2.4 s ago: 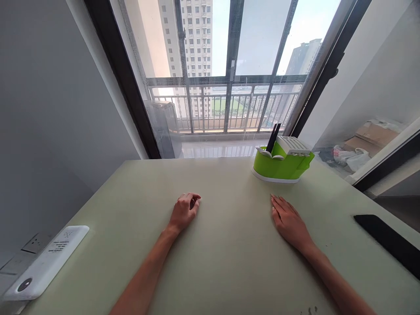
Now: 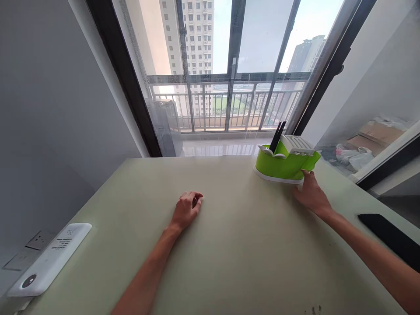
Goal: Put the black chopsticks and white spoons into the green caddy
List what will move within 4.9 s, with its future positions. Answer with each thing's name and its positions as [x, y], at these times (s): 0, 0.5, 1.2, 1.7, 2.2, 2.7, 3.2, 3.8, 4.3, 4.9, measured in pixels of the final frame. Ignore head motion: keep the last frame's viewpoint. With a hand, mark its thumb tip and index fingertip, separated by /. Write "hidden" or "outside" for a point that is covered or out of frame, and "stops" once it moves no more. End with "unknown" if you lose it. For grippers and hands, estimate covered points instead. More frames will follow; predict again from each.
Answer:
green utensil caddy: hidden [286, 166] [279, 168] [264, 171] [247, 176] [237, 181] stops
bunch of black chopsticks: [277, 138] [277, 138] [277, 138] [277, 138] [277, 138] [277, 138] [277, 138] [277, 138] [277, 138] [235, 151]
left hand: [200, 199]/[203, 198] [201, 199]/[203, 199] [201, 199]/[203, 199] [200, 199]/[203, 199] [201, 199]/[203, 198] [201, 199]/[204, 198] [201, 199]/[204, 198] [187, 159]/[187, 161] [227, 146]/[218, 143] [230, 140]/[224, 146]

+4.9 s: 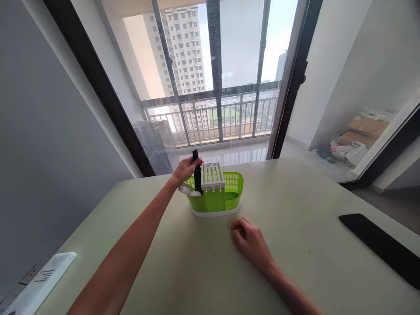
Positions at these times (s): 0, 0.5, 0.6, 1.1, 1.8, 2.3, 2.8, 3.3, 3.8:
bunch of black chopsticks: [198, 173] [180, 163] [170, 158] [143, 203] [123, 253] [120, 261] [119, 264] [120, 264] [99, 282]
left hand: [204, 158]/[202, 164] [173, 142]/[175, 149] [155, 141]/[159, 146] [135, 182]/[135, 184] [148, 217]/[145, 224] [149, 227]/[142, 229] [150, 230]/[139, 232] [150, 231]/[137, 232] [167, 192]/[170, 186]

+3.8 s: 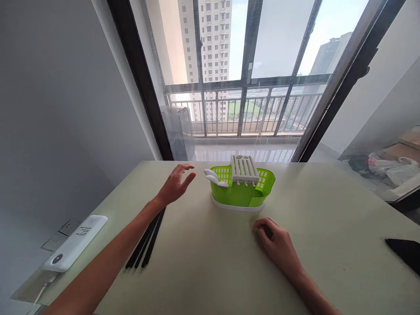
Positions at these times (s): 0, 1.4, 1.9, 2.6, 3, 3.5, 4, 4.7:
bunch of white spoons: [215, 178] hidden [217, 170] [190, 150] [176, 199] [175, 216] [175, 220] [179, 219]

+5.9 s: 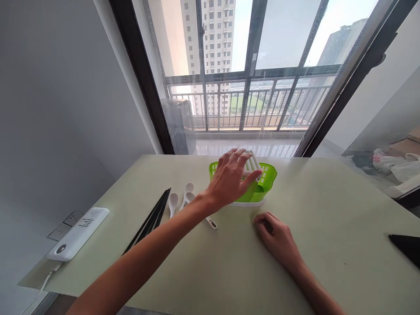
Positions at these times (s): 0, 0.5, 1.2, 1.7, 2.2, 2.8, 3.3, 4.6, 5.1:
green utensil caddy: [244, 183] [222, 169] [180, 167] [177, 163] stops
left hand: [260, 173]/[252, 157] [233, 160]/[232, 147] [184, 156]/[185, 146] [273, 220]/[273, 207] [272, 221]/[272, 208] stops
right hand: [260, 223]/[256, 225] [260, 223]/[256, 225] [260, 223]/[255, 225] [257, 224]/[253, 226] [250, 221]/[259, 230] stops

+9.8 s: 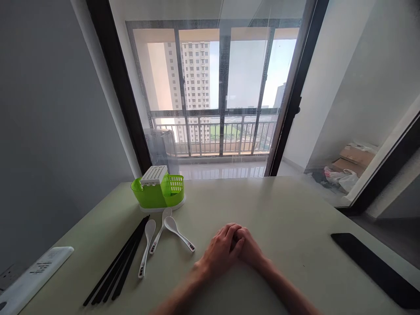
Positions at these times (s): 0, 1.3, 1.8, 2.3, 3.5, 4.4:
bunch of black chopsticks: [120, 262] [128, 254] [125, 249] hidden [219, 241] [215, 265]
left hand: [243, 243]/[246, 231] [127, 262]/[122, 247] [116, 260]/[123, 253] unknown
right hand: [229, 241]/[234, 249] [231, 241]/[228, 249] [231, 241]/[228, 249] [230, 241]/[228, 249] [230, 237]/[224, 231] [231, 236]/[226, 229]

